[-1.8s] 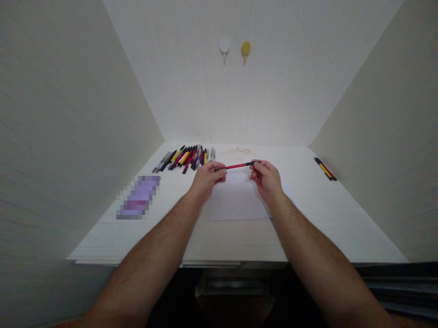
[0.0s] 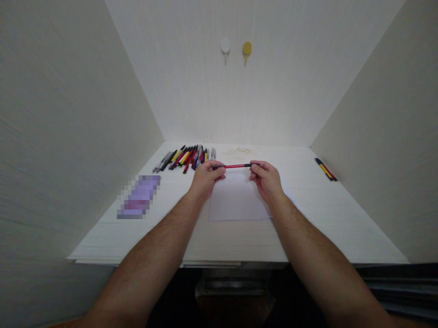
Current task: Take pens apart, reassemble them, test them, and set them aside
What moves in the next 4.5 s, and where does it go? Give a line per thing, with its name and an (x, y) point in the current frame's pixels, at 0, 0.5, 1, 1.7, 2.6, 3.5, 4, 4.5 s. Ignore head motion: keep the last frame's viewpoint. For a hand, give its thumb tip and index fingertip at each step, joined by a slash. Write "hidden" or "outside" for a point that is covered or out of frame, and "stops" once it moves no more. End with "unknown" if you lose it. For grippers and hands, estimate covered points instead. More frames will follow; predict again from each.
left hand: (227, 169)/(222, 166) (228, 171)/(222, 166) (227, 168)/(223, 168) (230, 171)/(226, 167) (230, 172)/(226, 170) (233, 176)/(230, 177) (234, 177)/(231, 175) (233, 177)/(231, 179)
right hand: (252, 166)/(252, 163) (253, 162)/(257, 170) (250, 167)/(252, 163) (252, 162)/(258, 170) (252, 164)/(253, 164) (254, 162)/(256, 166) stops

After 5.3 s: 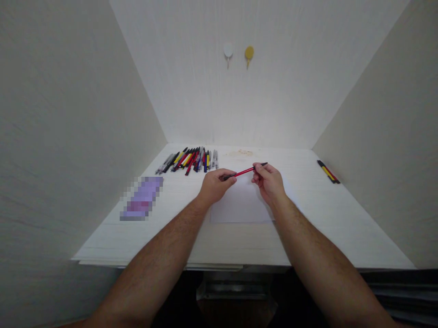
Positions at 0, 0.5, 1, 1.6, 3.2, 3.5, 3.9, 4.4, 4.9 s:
red pen with black grip: (244, 171) (251, 170) (252, 170) (262, 175) (256, 171) (260, 169) (257, 171) stops
left hand: (237, 179)/(236, 174) (235, 181)/(235, 175) (236, 184)/(236, 177) (226, 182)/(226, 174) (229, 190)/(226, 181) stops
right hand: (256, 164)/(257, 168) (262, 162)/(261, 166) (262, 161)/(262, 167) (265, 161)/(267, 156) (247, 176)/(245, 179) (249, 174)/(248, 175) stops

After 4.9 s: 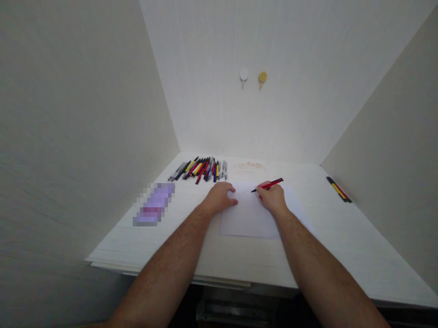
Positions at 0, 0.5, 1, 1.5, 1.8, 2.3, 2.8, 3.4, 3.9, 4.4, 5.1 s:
red pen with black grip: (266, 186) (264, 187) (266, 185) (267, 186) (268, 186) (266, 187) (255, 188) (235, 180) stops
left hand: (236, 202)/(234, 192) (235, 202)/(234, 192) (236, 202)/(234, 192) (235, 202)/(234, 192) (235, 202)/(234, 192) (236, 201)/(234, 193) (247, 190)/(246, 188) (237, 179)/(235, 177) (237, 180)/(234, 181) stops

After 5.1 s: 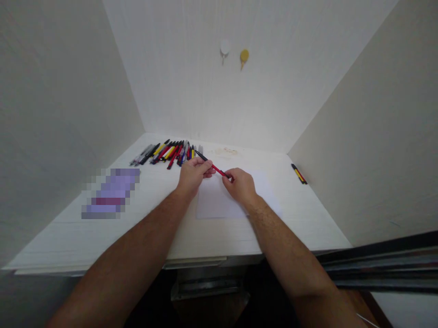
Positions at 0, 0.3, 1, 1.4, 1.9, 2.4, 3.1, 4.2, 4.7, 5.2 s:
red pen with black grip: (214, 167) (228, 164) (298, 176) stops
red pen with black grip: (174, 158) (174, 158) (174, 158) (174, 158) (174, 158) (174, 158) (174, 158) (175, 156) (200, 150) (233, 167)
left hand: (213, 162)/(208, 166) (215, 164)/(213, 165) (219, 178)/(218, 178) (219, 178)/(218, 178) (219, 179)/(218, 178) (220, 181)/(218, 179) (181, 161)/(179, 163) (172, 164)/(167, 167) (191, 158)/(189, 163) (219, 173)/(214, 172)
right hand: (224, 178)/(224, 177) (239, 173)/(239, 174) (299, 181)/(303, 182) (299, 179)/(302, 180) (301, 181)/(303, 182) (256, 164)/(256, 168) (241, 175)/(241, 177) (241, 175)/(241, 177) (241, 175)/(241, 177) (254, 160)/(251, 162)

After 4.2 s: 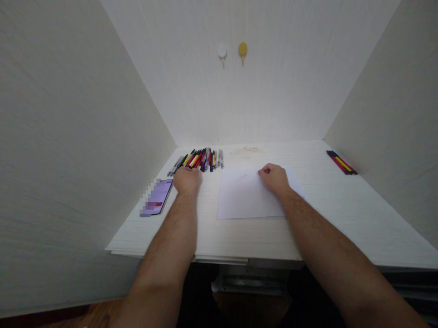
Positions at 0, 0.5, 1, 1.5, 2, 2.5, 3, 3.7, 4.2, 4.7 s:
red pen with black grip: (196, 162) (214, 154) (245, 166) (244, 173) stops
left hand: (196, 170)/(193, 173) (209, 163)/(208, 167) (234, 174)/(230, 172) (239, 179)/(237, 179) (239, 181)/(236, 180) stops
right hand: (262, 172)/(262, 174) (262, 171)/(262, 174) (268, 154)/(266, 157) (255, 162)/(258, 165) stops

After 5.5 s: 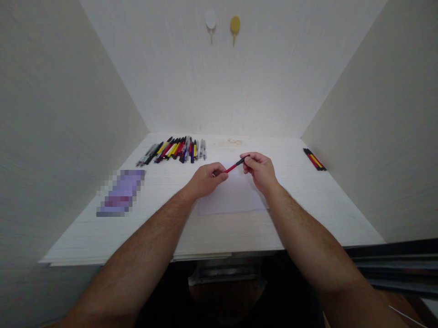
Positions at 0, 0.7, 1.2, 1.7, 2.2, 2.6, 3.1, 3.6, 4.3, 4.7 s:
black pen tip section with refill: hidden hidden hidden hidden hidden hidden hidden hidden (248, 155) (258, 151)
right hand: (244, 159)/(242, 157) (244, 158)/(242, 156) (240, 158)/(247, 162) (241, 160)/(244, 160) (241, 160)/(240, 155) (238, 161)/(244, 162) (238, 163)/(240, 158) (235, 165)/(235, 161) (241, 157)/(241, 156) (253, 149)/(253, 150)

